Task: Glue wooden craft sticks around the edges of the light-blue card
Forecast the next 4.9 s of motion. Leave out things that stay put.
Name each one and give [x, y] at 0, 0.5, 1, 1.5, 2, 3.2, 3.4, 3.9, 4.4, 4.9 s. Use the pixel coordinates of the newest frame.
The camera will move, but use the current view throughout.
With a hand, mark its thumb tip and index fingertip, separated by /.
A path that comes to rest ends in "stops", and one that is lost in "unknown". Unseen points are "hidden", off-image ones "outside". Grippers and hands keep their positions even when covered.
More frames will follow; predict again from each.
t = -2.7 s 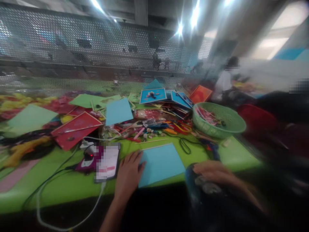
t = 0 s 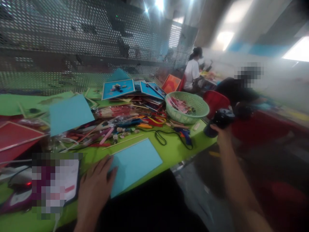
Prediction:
light-blue card with stick edging: [134, 165] [134, 165] [134, 165] [144, 174] [138, 167] [137, 172] stops
left hand: [115, 167]/[112, 157] [115, 168]/[114, 158] [117, 168]/[115, 161] [124, 190]/[122, 187] [125, 170]/[128, 159] [125, 161]/[124, 154] [124, 161]/[124, 154] [122, 160]/[123, 153] [118, 161]/[118, 153] [117, 161]/[119, 153]

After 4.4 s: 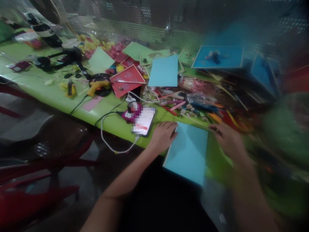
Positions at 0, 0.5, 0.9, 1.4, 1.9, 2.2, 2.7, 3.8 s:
thin wooden craft stick: [194, 124] [194, 127] [195, 127] [196, 127] [197, 127] [196, 126] [206, 128] [203, 117]
orange-handled cutters: [214, 117] [214, 117] [214, 117] [214, 117] [214, 117] [214, 117] [214, 117] [217, 109]
left hand: [176, 132]/[179, 126] [176, 132]/[180, 126] [176, 132]/[181, 126] [175, 132]/[182, 125] [175, 132]/[182, 125] [175, 131]/[181, 125] [203, 129]/[206, 126] [202, 126]/[201, 128]
right hand: [211, 129]/[208, 128] [211, 132]/[207, 132] [210, 132]/[206, 132] [212, 132]/[210, 132] [211, 132]/[209, 133] [211, 132]/[210, 133] [213, 130]/[211, 131] [213, 106]/[212, 98]

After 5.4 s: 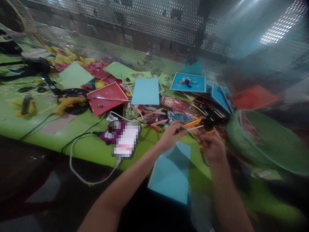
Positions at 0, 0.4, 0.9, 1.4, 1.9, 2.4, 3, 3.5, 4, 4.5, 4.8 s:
thin wooden craft stick: [191, 129] [192, 131] [188, 125] [192, 129] [192, 130] [192, 130] [192, 129] [191, 130] [185, 131] [178, 122] [177, 121]
orange-handled cutters: [202, 128] [199, 135] [196, 132] [193, 134] [191, 135] [194, 134] [193, 132] [192, 132] [193, 132] [200, 123] [192, 118]
left hand: [187, 131]/[187, 133] [188, 133]/[187, 135] [184, 127]/[183, 130] [186, 131]/[186, 133] [186, 132]/[185, 134] [186, 132]/[184, 134] [185, 132]/[183, 136] [184, 133]/[182, 137] [183, 133]/[181, 138] [176, 124]/[179, 126] [172, 126]/[178, 121]
right hand: [200, 136]/[203, 134] [197, 136]/[194, 127] [190, 137]/[190, 130] [187, 138]/[185, 131] [186, 138]/[184, 132] [188, 135]/[187, 133] [186, 136]/[185, 134] [187, 136]/[187, 136] [188, 135]/[187, 132] [191, 124]/[200, 119] [184, 120]/[190, 113]

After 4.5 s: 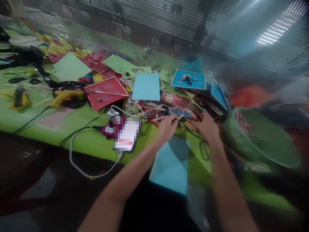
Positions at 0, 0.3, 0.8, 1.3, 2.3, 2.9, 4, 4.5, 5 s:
light-blue card with stick edging: [171, 165] [171, 165] [171, 165] [171, 165] [171, 165] [171, 165] [171, 165] [171, 165] [177, 160]
thin wooden craft stick: [179, 118] [177, 118] [184, 126] [177, 131] [177, 138] [177, 137] [176, 132] stops
orange-handled cutters: [199, 120] [191, 115] [191, 124] stops
dark blue hot glue gun: [232, 165] [232, 165] [232, 165] [232, 165] [232, 165] [232, 165] [248, 163] [236, 153] [177, 140]
left hand: [176, 120]/[180, 122] [172, 122]/[178, 117] [178, 131]/[184, 127] [169, 126]/[170, 126] [164, 133]/[166, 134] [165, 133]/[167, 134] [163, 132]/[165, 133] [164, 132]/[166, 133] [166, 155]/[169, 147]
right hand: [191, 120]/[198, 116] [183, 116]/[190, 110] [189, 131]/[187, 128] [185, 138]/[182, 139] [191, 136]/[189, 136] [189, 139]/[188, 140] [243, 171]/[258, 171] [235, 160]/[232, 157] [185, 143]/[185, 149]

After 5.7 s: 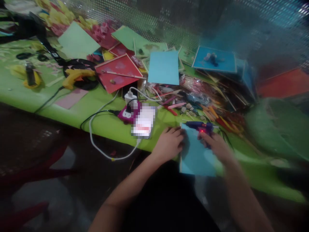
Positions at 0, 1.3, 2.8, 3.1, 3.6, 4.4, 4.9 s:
dark blue hot glue gun: [201, 128] [200, 127] [205, 128] [210, 129] [208, 129] [215, 130] [214, 131]
right hand: [199, 131]/[199, 140] [198, 131]/[199, 140] [202, 132]/[205, 143] [208, 134]/[210, 144] [205, 134]/[209, 144] [212, 134]/[214, 143] [211, 135]/[212, 143]

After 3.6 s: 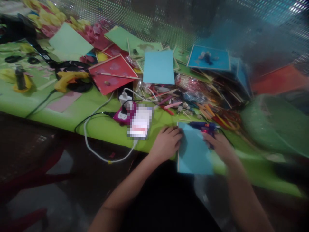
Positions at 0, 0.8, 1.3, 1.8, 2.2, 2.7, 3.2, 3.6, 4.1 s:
dark blue hot glue gun: [204, 128] [211, 128] [210, 129] [208, 129] [210, 129] [211, 130] [210, 129] [212, 130] [220, 131]
right hand: [201, 133]/[206, 143] [209, 132]/[211, 141] [207, 133]/[209, 141] [205, 133]/[208, 142] [208, 134]/[213, 144] [209, 135]/[213, 145] [208, 134]/[215, 146] [209, 134]/[213, 144] [216, 136]/[219, 145]

